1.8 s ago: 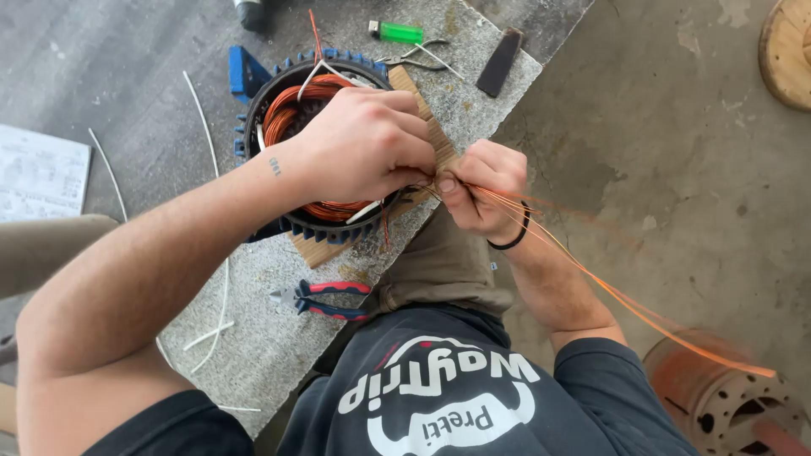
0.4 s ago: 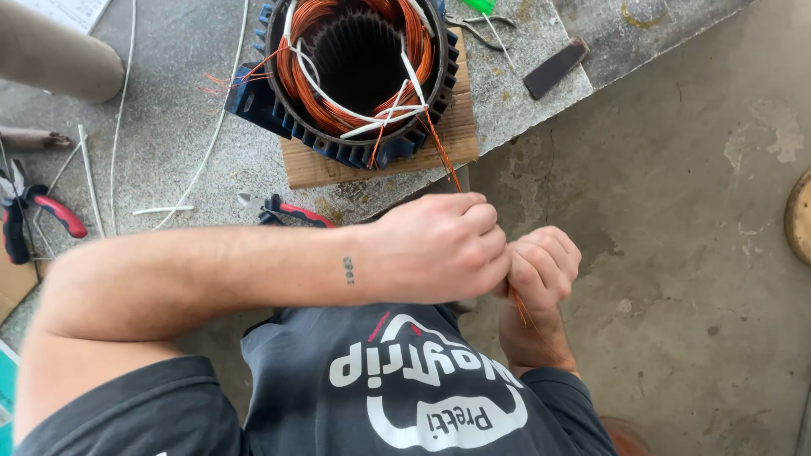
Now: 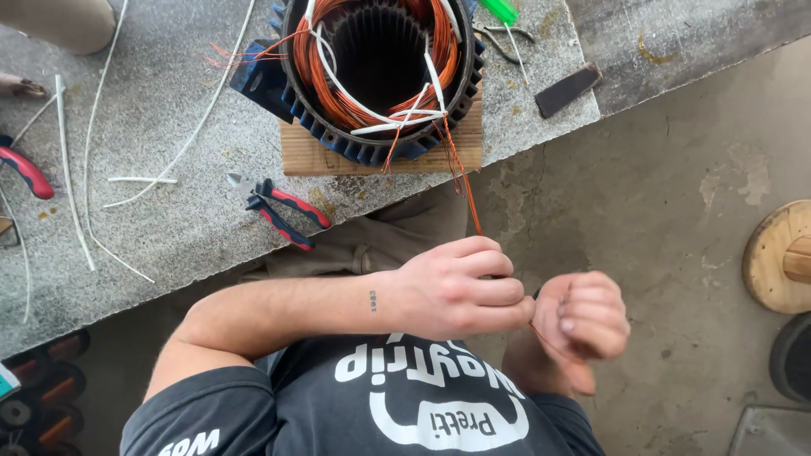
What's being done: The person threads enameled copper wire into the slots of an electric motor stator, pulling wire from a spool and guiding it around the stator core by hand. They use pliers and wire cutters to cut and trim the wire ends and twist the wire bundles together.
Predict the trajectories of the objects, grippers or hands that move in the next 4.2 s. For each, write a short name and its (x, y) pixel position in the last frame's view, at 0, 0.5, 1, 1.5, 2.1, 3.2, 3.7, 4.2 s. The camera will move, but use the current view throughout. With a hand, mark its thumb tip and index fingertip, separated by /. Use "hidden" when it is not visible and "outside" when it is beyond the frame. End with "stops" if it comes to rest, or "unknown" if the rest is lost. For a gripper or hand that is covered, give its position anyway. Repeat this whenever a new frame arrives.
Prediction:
copper wire lead bundle: (475, 218) (484, 199) (552, 108) (526, 74) (496, 93) hidden (496, 57) (496, 57)
left hand: (504, 318)/(527, 305) (542, 289)/(605, 312) (338, 180)/(357, 165) (399, 120)/(404, 108) (391, 108)/(393, 92) (164, 64)/(187, 50) (204, 226)/(200, 216) (269, 226)/(250, 195)
right hand: (586, 376)/(573, 320) (430, 149)/(448, 98) (466, 102)/(457, 93) (495, 71)/(483, 81) (418, 100)/(434, 77) (318, 233)/(316, 229) (285, 229)/(286, 224) (274, 234)/(272, 175)

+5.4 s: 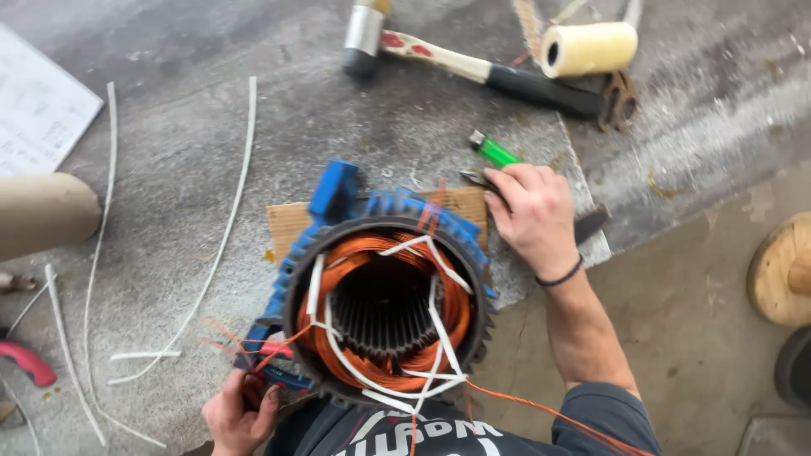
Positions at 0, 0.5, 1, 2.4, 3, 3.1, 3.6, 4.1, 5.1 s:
copper wire lead bundle: (558, 413) (558, 413) (558, 413) (558, 413) (558, 413) (558, 413) (558, 413) (558, 413) (620, 437)
small bare-metal pliers: (482, 181) hidden hidden (202, 455) outside outside (334, 454) (491, 431) (479, 420)
red-and-black combination pliers: (23, 361) (23, 361) (23, 361) outside outside outside outside outside (519, 372)
left hand: (273, 381)/(242, 357) (275, 350)/(249, 322) (278, 385)/(258, 363) outside/(214, 438) outside/(61, 446) outside/(73, 446) outside/(377, 441) outside/(526, 445) (501, 455)/(504, 446)
right hand: (487, 190)/(488, 168) (523, 125)/(527, 126) unknown

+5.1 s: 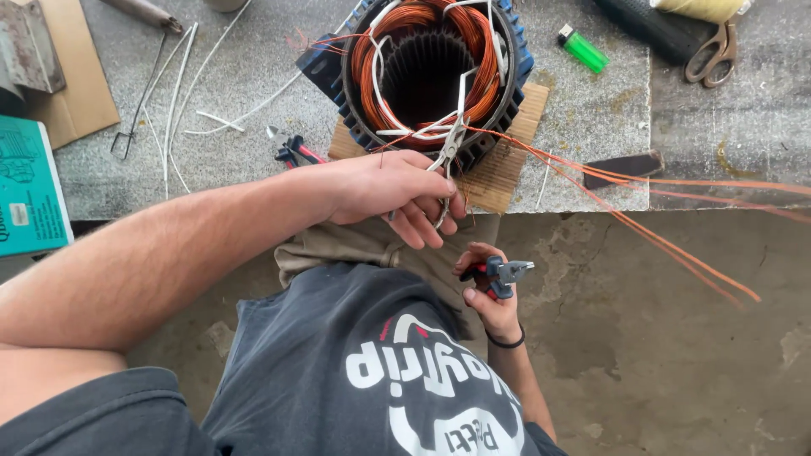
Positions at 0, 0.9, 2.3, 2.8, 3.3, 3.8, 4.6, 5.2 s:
copper wire lead bundle: (564, 162) (596, 171) (617, 165) (616, 168) (606, 212) (609, 205) (638, 184) (626, 204)
small bare-metal pliers: (447, 155) (438, 131) (453, 121) (453, 119) (451, 144) (447, 138) (455, 134) (455, 146)
red-and-black combination pliers: (502, 272) (512, 152) (488, 126) (494, 122) (485, 73) (506, 71) (489, 133) (488, 78)
left hand: (450, 187)/(456, 213) (456, 152)/(444, 182) (462, 137)/(450, 169) (457, 135)/(451, 169) (448, 156)/(441, 194) (447, 150)/(437, 186) (452, 149)/(454, 181) (446, 161)/(441, 196)
right hand: (468, 294)/(474, 246) (504, 163)/(511, 133) (472, 135)/(495, 104) (482, 122)/(501, 107) (492, 29)/(493, 22) (494, 72)/(507, 34) (480, 125)/(503, 111) (494, 35)/(488, 26)

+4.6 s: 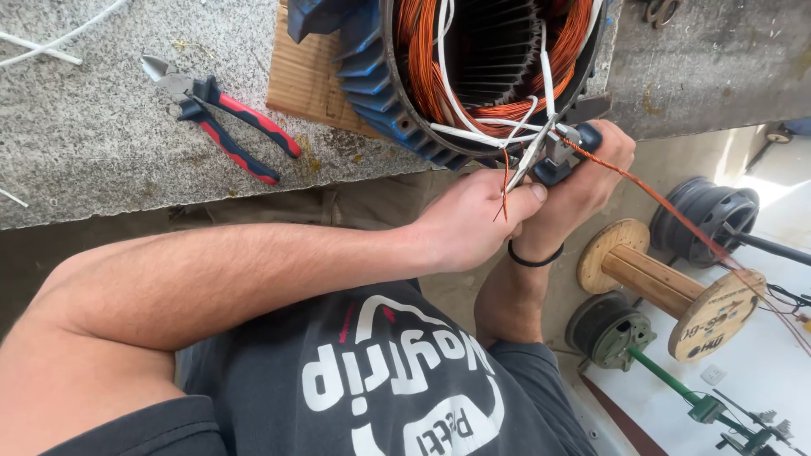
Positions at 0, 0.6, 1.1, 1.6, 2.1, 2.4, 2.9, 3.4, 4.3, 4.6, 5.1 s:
copper wire lead bundle: (640, 185) (637, 210) (624, 220) (621, 197) (617, 189) (627, 192) (631, 204) (635, 203) (633, 199) (638, 195) (638, 216)
small bare-metal pliers: (528, 156) (528, 174) (525, 178) (518, 168) (520, 168) (527, 169) (532, 177) stops
red-and-black combination pliers: (561, 152) (614, 107) (635, 91) (551, 163) (548, 160) (563, 159) (619, 114) (639, 113) (569, 168) (571, 170) (623, 114)
left hand: (538, 192)/(520, 217) (531, 210)/(500, 232) (528, 216)/(491, 241) (523, 204)/(513, 223) (529, 199)/(521, 215) (535, 198)/(518, 222) (536, 206)/(510, 232) (543, 205)/(517, 231) (543, 201)/(533, 220) (544, 201)/(532, 223) (538, 205)/(510, 231)
right hand: (551, 136)/(584, 124) (639, 32)/(649, 25) (630, 60)/(656, 44) (533, 157)/(569, 134) (524, 149)/(560, 138) (550, 137)/(579, 134) (641, 43)/(659, 48) (628, 73)/(655, 55) (546, 152)/(589, 130) (552, 153)/(587, 141) (618, 66)/(649, 55)

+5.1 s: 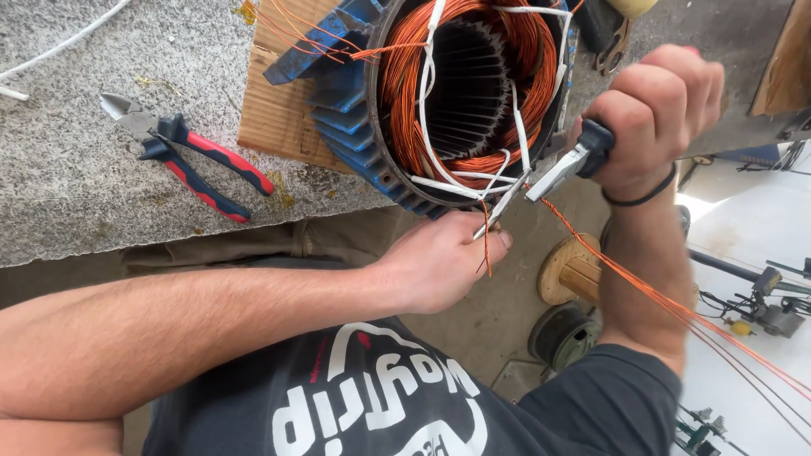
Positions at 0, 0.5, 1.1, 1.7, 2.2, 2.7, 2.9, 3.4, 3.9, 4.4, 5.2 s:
copper wire lead bundle: (596, 252) (599, 258) (588, 241) (584, 236) (593, 225) (612, 227) (627, 212) (624, 208) (613, 194) (612, 189) (613, 200)
small bare-metal pliers: (501, 208) (500, 211) (493, 200) (493, 200) (497, 200) (509, 204) (513, 203) (517, 196) (501, 191) (498, 194) (505, 191)
red-and-black combination pliers: (579, 156) (563, 153) (542, 203) (529, 198) (538, 195) (592, 145) (590, 128) (683, 110) (562, 194) (563, 204) (563, 197)
left hand: (504, 240)/(479, 262) (502, 244)/(482, 265) (498, 233)/(475, 257) (498, 233)/(486, 250) (503, 231)/(486, 250) (513, 236)/(487, 261) (516, 233)/(491, 258) (521, 230)/(497, 251) (514, 224)/(482, 249) (512, 222)/(484, 248) (515, 223)/(488, 251)
right hand: (573, 113)/(600, 104) (587, 53)/(573, 71) (513, 203)/(546, 174) (505, 186)/(538, 173) (518, 175)/(547, 169) (594, 83)/(614, 80) (596, 47)/(597, 59) (662, 58)/(692, 42) (542, 201)/(577, 165) (545, 213)/(573, 175) (548, 203)/(576, 173)

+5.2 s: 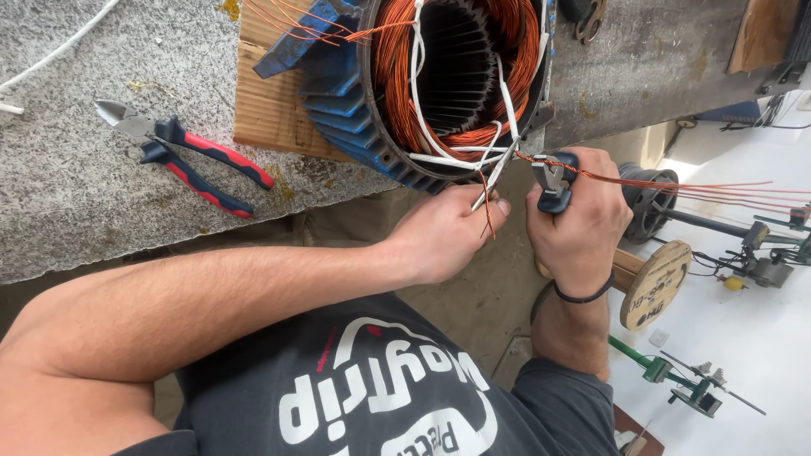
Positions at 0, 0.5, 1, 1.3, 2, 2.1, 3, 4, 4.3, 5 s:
copper wire lead bundle: (598, 177) (600, 196) (596, 194) (579, 203) (586, 192) (586, 195) (594, 198) (621, 198) (624, 193) (604, 178)
small bare-metal pliers: (494, 176) (501, 174) (495, 180) (489, 184) (492, 172) (491, 170) (496, 176) (515, 171) (512, 162) (510, 159)
red-and-black combination pliers: (551, 179) (581, 123) (560, 100) (629, 67) (538, 187) (534, 189) (581, 144) (670, 159) (580, 192) (567, 196)
left hand: (506, 206)/(482, 235) (508, 208)/(490, 227) (498, 203)/(487, 224) (501, 207)/(489, 224) (510, 200)/(489, 226) (509, 199)/(490, 224) (514, 202)/(491, 227) (535, 206)/(511, 231) (530, 201)/(507, 223) (519, 198)/(503, 217)
right hand: (537, 185)/(562, 154) (567, 81)/(593, 71) (564, 22)/(553, 31) (611, 22)/outside (513, 193)/(553, 165) (513, 192)/(553, 168) (580, 107)/(609, 103) (619, 134)/(653, 107) (555, 184)/(598, 153) (543, 201)/(597, 179)

